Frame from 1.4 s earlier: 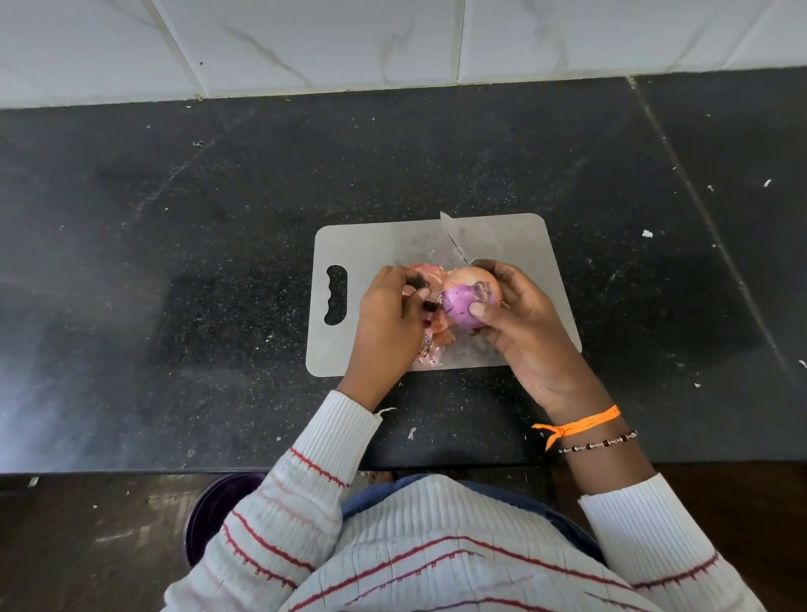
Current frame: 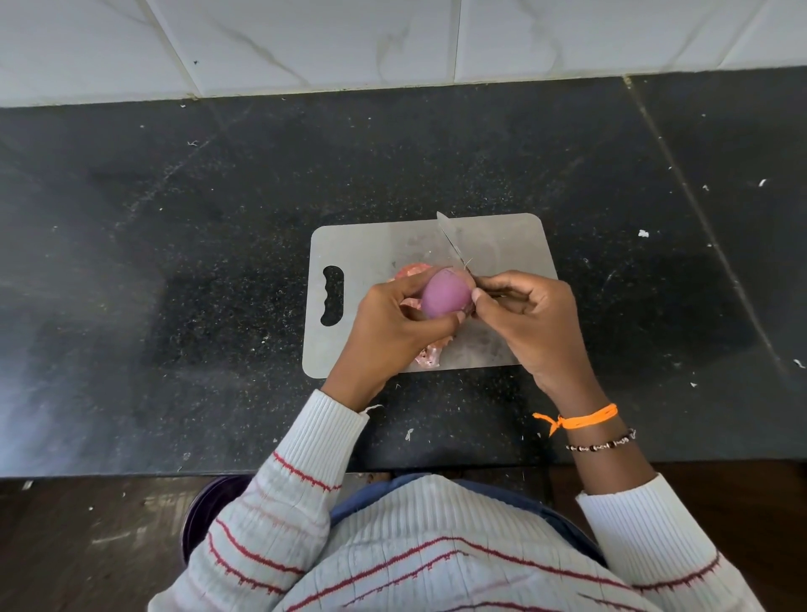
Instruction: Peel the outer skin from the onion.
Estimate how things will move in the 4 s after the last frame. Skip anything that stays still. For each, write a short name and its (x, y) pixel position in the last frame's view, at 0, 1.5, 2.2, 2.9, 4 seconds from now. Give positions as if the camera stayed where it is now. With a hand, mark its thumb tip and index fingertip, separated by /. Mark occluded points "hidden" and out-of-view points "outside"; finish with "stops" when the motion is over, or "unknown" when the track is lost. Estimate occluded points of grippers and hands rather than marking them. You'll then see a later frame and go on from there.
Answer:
red onion: (448, 295) (425, 294) (416, 282) (424, 297) (428, 294)
left hand: (465, 317)/(458, 273) (455, 313)/(422, 275) (432, 299)/(427, 277) (443, 316)/(428, 273) (445, 314)/(435, 269)
right hand: (470, 294)/(468, 275) (450, 285)/(453, 282) (470, 276)/(462, 272) (448, 278)/(449, 276) (448, 285)/(449, 270)

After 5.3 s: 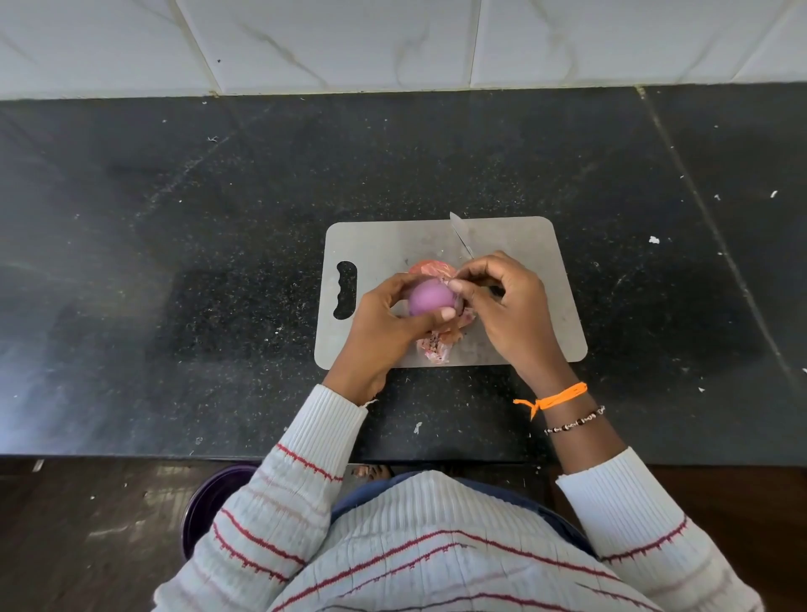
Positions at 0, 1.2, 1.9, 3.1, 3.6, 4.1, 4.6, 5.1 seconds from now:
red onion: (435, 302) (439, 297) (426, 288) (429, 290) (430, 292) (434, 294) (429, 287) (429, 287)
left hand: (455, 312)/(439, 276) (452, 316)/(436, 272) (435, 290)/(421, 274) (446, 301)/(425, 281) (445, 304)/(427, 281) (446, 293)/(431, 275) (438, 286)/(431, 268) (438, 287)/(427, 270)
right hand: (454, 281)/(455, 279) (456, 272)/(456, 273) (441, 270)/(442, 262) (448, 272)/(451, 265) (457, 269)/(452, 265) (451, 267)/(452, 267) (463, 265)/(456, 261) (462, 265)/(461, 265)

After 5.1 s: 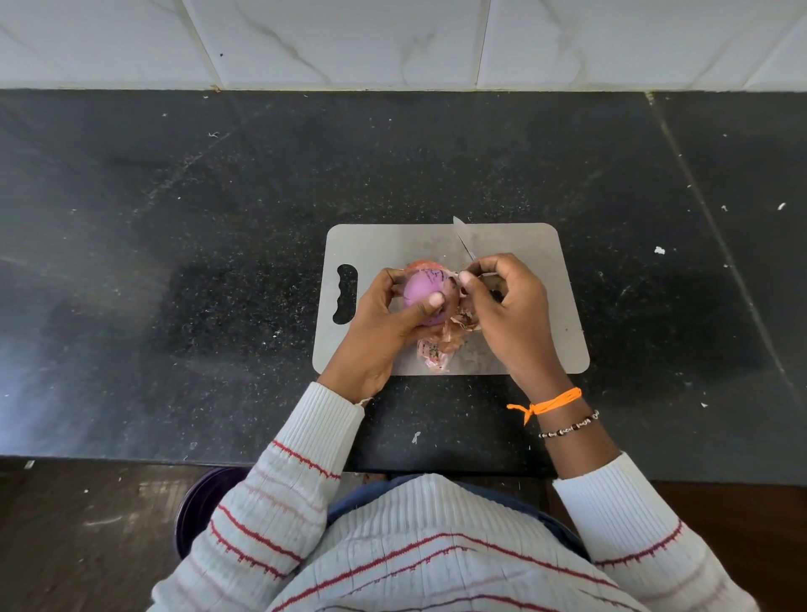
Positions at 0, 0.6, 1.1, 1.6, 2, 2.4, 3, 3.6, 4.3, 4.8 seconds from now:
left hand: (440, 296)/(429, 278) (413, 279)/(426, 272) (421, 286)/(431, 271) (422, 286)/(432, 278) (428, 291)/(435, 279) (426, 289)/(433, 282) (429, 291)/(437, 285) (436, 294)/(438, 283) (429, 280)/(443, 271) (431, 289)/(446, 279)
right hand: (465, 273)/(464, 273) (469, 288)/(455, 276) (445, 280)/(450, 270) (463, 280)/(456, 275) (450, 287)/(457, 289) (466, 283)/(459, 287) (459, 283)/(459, 285) (464, 278)/(467, 281) (454, 280)/(458, 275) (463, 276)/(469, 281)

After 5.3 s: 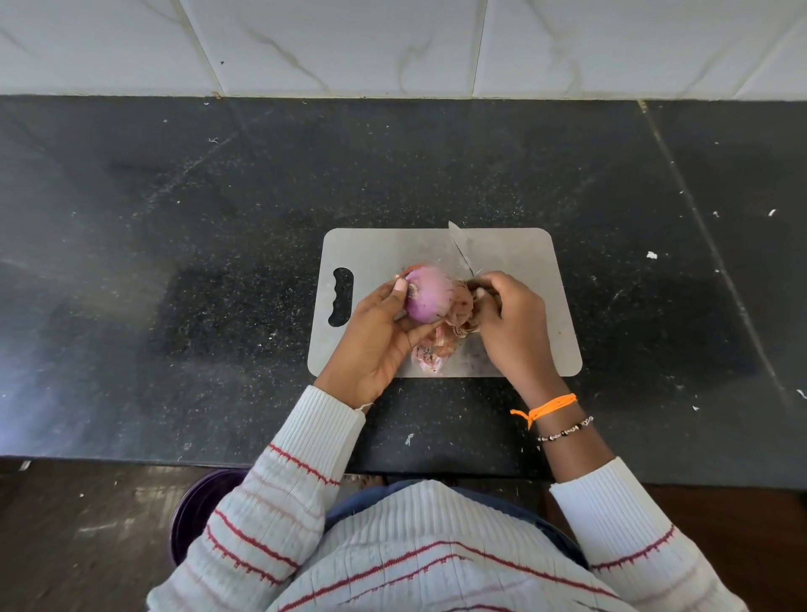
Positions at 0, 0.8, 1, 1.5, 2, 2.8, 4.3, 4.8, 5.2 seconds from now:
red onion: (430, 293) (448, 291) (441, 289) (435, 295) (436, 299) stops
left hand: (404, 281)/(429, 281) (418, 277)/(448, 295) (429, 284)/(448, 282) (429, 285)/(445, 291) (432, 289)/(444, 291) (435, 299)/(430, 284) (450, 330)/(439, 267) (450, 339)/(441, 274) (449, 338)/(439, 271)
right hand: (482, 291)/(468, 287) (436, 308)/(444, 265) (445, 304)/(449, 256) (451, 287)/(452, 265) (452, 290)/(454, 272) (453, 294)/(453, 280) (452, 292)/(457, 273) (463, 291)/(461, 288) (450, 295)/(459, 292)

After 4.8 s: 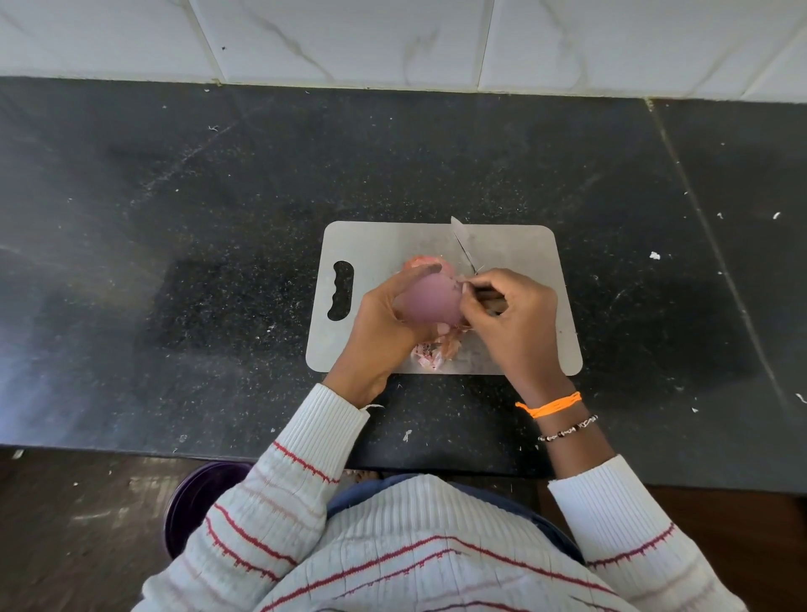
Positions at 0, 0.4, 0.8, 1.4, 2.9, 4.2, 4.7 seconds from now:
left hand: (451, 336)/(444, 269) (450, 335)/(441, 267) (449, 336)/(440, 267) (450, 335)/(440, 270) (447, 328)/(440, 263) (442, 308)/(417, 269) (440, 303)/(419, 274)
right hand: (465, 288)/(463, 284) (452, 291)/(461, 288) (450, 293)/(459, 294) (450, 290)/(459, 297) (474, 291)/(475, 290) (453, 284)/(454, 284) (497, 275)/(483, 297)

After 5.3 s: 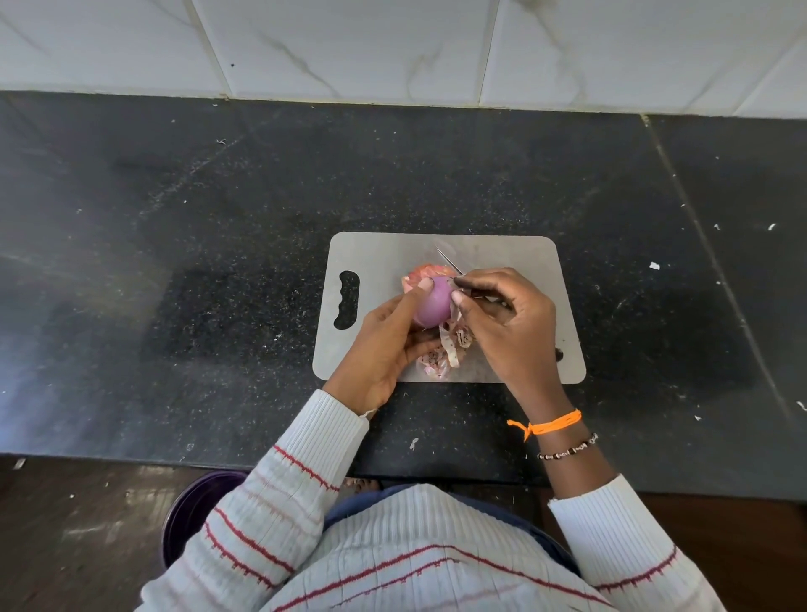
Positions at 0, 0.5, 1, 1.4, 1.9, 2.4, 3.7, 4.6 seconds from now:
red onion: (435, 302) (438, 303) (442, 301) (440, 300) (450, 302) (442, 306) (434, 308) (447, 313)
left hand: (428, 284)/(448, 298) (436, 285)/(451, 297) (434, 283)/(453, 297) (438, 286)/(452, 289) (441, 306)/(452, 279) (435, 302)/(450, 291) (429, 285)/(455, 302) (440, 291)/(464, 307)
right hand: (456, 294)/(458, 279) (460, 294)/(462, 286) (471, 285)/(469, 282) (462, 287)/(463, 280) (487, 304)/(479, 296) (470, 286)/(470, 286) (453, 294)/(456, 285) (477, 294)/(479, 292)

